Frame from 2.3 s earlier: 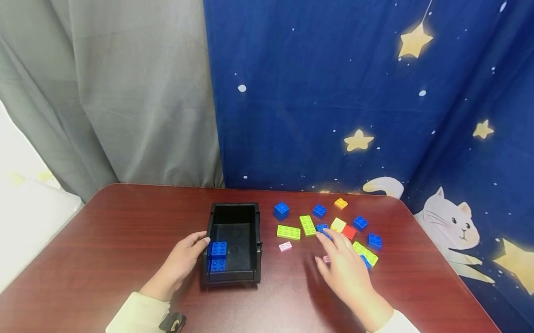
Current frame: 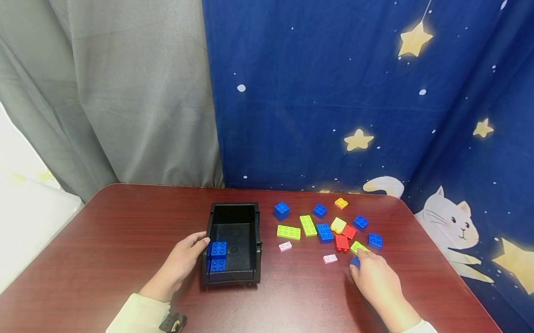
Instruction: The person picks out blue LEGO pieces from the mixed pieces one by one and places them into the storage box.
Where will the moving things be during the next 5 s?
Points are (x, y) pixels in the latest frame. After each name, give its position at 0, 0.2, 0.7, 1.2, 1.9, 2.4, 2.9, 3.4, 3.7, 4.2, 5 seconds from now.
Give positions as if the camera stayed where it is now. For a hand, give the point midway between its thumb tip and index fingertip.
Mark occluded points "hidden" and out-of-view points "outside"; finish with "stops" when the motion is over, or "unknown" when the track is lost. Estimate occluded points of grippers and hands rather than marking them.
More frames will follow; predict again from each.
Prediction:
blue square LEGO brick: (357, 264) (357, 264) (357, 265) (356, 265) (351, 262) (338, 255) (323, 253) (307, 251) (299, 250) (281, 252) (251, 254)
right hand: (351, 263) (352, 264) (353, 265) (350, 265) (344, 262) (333, 255) (318, 254) (303, 253) (295, 252) (278, 253) (246, 255)

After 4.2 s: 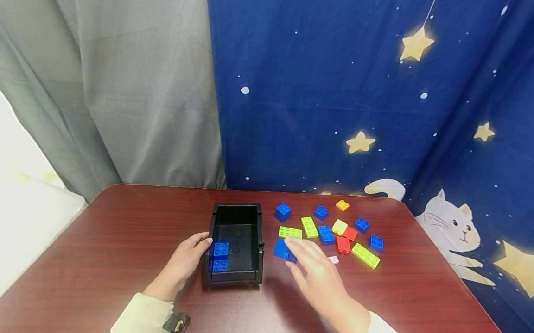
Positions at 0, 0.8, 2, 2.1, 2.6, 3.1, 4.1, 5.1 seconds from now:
blue square LEGO brick: (285, 251) (254, 252) (235, 257) (235, 257) (234, 261) (233, 263) stops
right hand: (280, 254) (249, 255) (229, 256) (229, 257) (227, 260) (224, 261) (222, 265) (222, 265)

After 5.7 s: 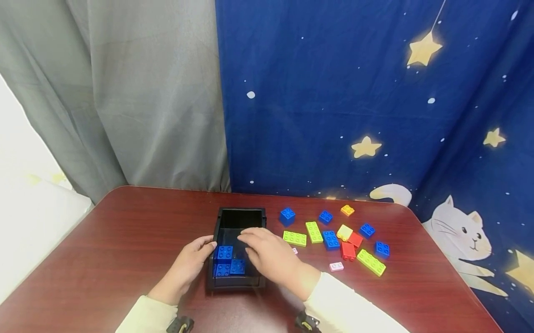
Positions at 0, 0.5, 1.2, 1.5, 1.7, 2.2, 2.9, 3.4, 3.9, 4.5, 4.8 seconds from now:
right hand: (237, 243) (258, 222) (270, 217) (271, 217) (272, 218) (273, 219) (279, 217) stops

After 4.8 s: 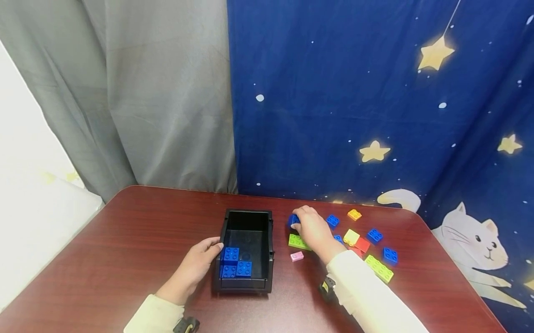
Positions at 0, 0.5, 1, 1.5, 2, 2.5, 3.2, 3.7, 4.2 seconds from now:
tall blue square LEGO brick: (295, 221) (289, 216) (277, 216) (260, 224) (251, 238) (245, 249) (242, 254) stops
right hand: (288, 220) (283, 215) (271, 215) (254, 224) (242, 239) (238, 248) (235, 255) stops

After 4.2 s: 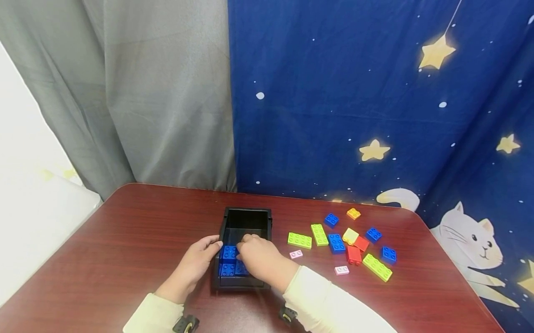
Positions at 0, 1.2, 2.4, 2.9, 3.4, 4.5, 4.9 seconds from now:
right hand: (233, 256) (229, 249) (263, 229) (290, 224) (311, 226) (326, 241) unknown

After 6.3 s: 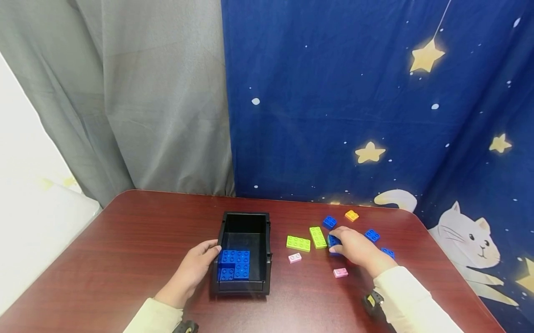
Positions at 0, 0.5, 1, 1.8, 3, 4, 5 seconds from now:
blue rectangular LEGO brick: (335, 243) (328, 238) (315, 236) (281, 241) (252, 251) hidden hidden
right hand: (326, 245) (319, 239) (306, 237) (272, 242) (244, 255) (246, 262) (245, 269)

